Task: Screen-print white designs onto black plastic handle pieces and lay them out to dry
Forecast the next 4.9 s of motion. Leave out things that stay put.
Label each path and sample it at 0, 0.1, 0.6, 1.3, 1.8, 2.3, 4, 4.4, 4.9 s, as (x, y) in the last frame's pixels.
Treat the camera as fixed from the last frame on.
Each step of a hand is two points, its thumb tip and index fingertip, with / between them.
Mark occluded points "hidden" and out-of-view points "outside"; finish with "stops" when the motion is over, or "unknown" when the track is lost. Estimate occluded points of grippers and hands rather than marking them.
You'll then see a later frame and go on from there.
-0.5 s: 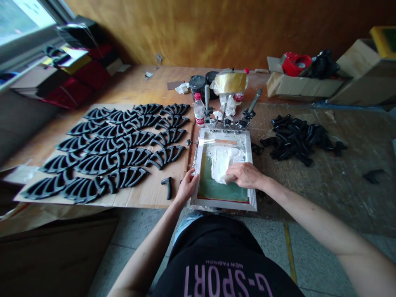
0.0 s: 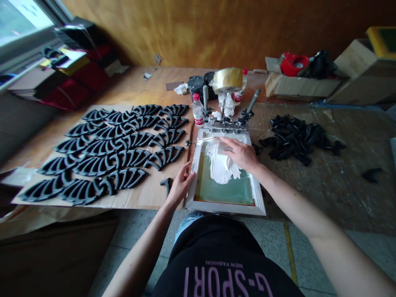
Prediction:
hinged screen-printing frame: (225, 171) (229, 170) (253, 122) (253, 122) (254, 121) hidden (263, 122) (251, 122) (251, 122)
small squeegee: (222, 148) (229, 104) stops
black plastic handle: hidden hidden (226, 168) (160, 187) stops
black plastic handle: hidden hidden hidden hidden (226, 170) hidden (226, 169) (201, 179) (153, 193)
left hand: (195, 172)/(192, 164) (189, 164)/(193, 161) (211, 158)/(215, 162) (167, 191)/(165, 201) (172, 128)/(183, 134) unknown
right hand: (226, 151)/(222, 139) (239, 134)/(240, 121) (228, 171)/(230, 172) unknown

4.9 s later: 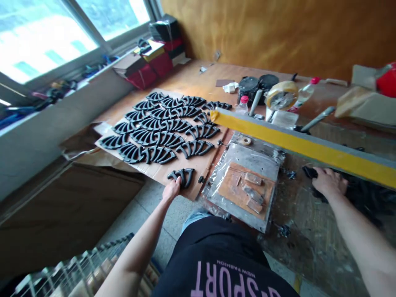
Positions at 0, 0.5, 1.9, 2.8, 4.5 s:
hinged screen-printing frame: (303, 148) (303, 148) (303, 148) (260, 185) (334, 141)
black plastic handle: hidden (323, 184) (243, 184) hidden (250, 185)
left hand: (181, 177)/(181, 185) (179, 177)/(176, 182) (218, 131)/(222, 142) (212, 157)/(221, 162) (218, 125)/(231, 126)

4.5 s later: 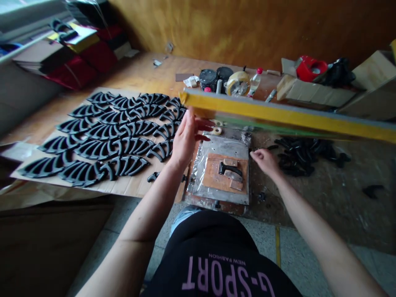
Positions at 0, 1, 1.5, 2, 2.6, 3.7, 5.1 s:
hinged screen-printing frame: (282, 116) (250, 112) (250, 112) (251, 159) (228, 168) (277, 130) (242, 117)
small squeegee: (238, 125) (238, 125) (238, 125) (238, 125) (227, 174) (240, 108) (240, 108)
black plastic handle: (230, 169) (149, 185) (151, 180) stops
black plastic handle: hidden hidden (214, 167) hidden hidden (228, 170) (146, 183)
left hand: (188, 115)/(202, 115) (156, 184)/(156, 192) (188, 145)/(192, 144) (185, 134)/(202, 138) (201, 171)/(200, 164) (189, 117)/(202, 116) (153, 181)/(152, 187)

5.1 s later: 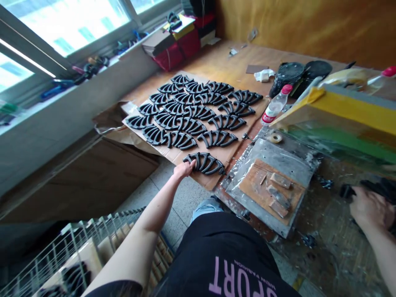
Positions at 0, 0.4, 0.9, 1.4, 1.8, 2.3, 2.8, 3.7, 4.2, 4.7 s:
black plastic handle: (212, 165) (212, 165) (212, 165) (212, 165) (212, 165) (212, 165) (208, 157) (250, 187) hidden hidden
black plastic handle: (350, 192) (285, 185) (271, 183) (276, 185) stops
left hand: (195, 162)/(191, 166) (193, 166)/(190, 171) (194, 166)/(191, 169) (195, 165)/(192, 169) (195, 165)/(192, 169) (192, 161)/(191, 164) (210, 162)/(208, 161) (246, 188)/(246, 185) unknown
right hand: (351, 193)/(348, 191) (292, 192)/(289, 181) (276, 187)/(271, 181) (238, 178)/(232, 173) (204, 181)/(209, 174) (203, 177)/(204, 169) (212, 183)/(209, 179) unknown

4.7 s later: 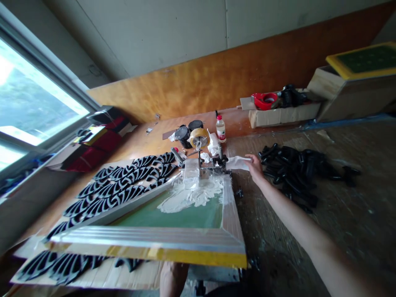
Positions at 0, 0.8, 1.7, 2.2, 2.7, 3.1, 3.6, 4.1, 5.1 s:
black plastic handle: hidden (190, 236) (188, 240) (198, 242) (211, 248) (209, 256) (210, 247) (212, 253) (225, 260)
white wiping cloth: (238, 163) (214, 239) (203, 244) (209, 247) (217, 234) (212, 247) (215, 257) (208, 240) (229, 247)
left hand: (185, 255)/(184, 259) (202, 237)/(206, 230) (195, 246)/(194, 242) (204, 249)/(201, 245) (214, 257)/(210, 252) (213, 259)/(210, 259) (211, 259)/(210, 259) (213, 258)/(210, 254) (230, 268)/(226, 257)
right hand: (244, 160)/(244, 158) (216, 224)/(216, 222) (201, 229)/(201, 229) (201, 246)/(207, 237) (225, 235)/(215, 229) (222, 256)/(208, 248) (221, 257)/(208, 251) (215, 247)/(205, 240) (229, 245)/(226, 244)

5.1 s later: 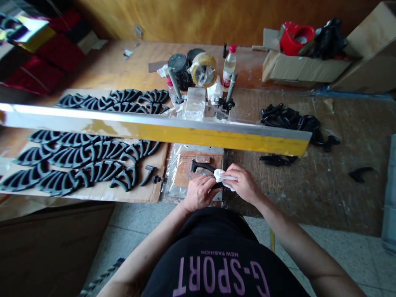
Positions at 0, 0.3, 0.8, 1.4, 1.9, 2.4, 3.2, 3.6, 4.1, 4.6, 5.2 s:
hinged screen-printing frame: (161, 130) (161, 130) (161, 130) (198, 131) (206, 124) (194, 164) (201, 164) (202, 166) (228, 135) (216, 108) (216, 108)
small squeegee: (196, 104) (196, 104) (196, 104) (196, 104) (196, 104) (196, 104) (190, 170) (186, 159) (190, 97) stops
black plastic handle: (218, 186) (228, 182) (232, 176) (237, 168) stops
black plastic handle: (202, 167) (202, 167) (202, 167) (202, 167) (202, 165) hidden hidden hidden (202, 166) (200, 163) (150, 168)
white wiping cloth: (223, 177) (241, 168) (235, 112) hidden hidden hidden hidden hidden hidden hidden hidden
right hand: (223, 176)/(220, 176) (237, 157)/(235, 159) (243, 119)/(242, 114) (237, 148)/(233, 145) (196, 166)/(198, 152) unknown

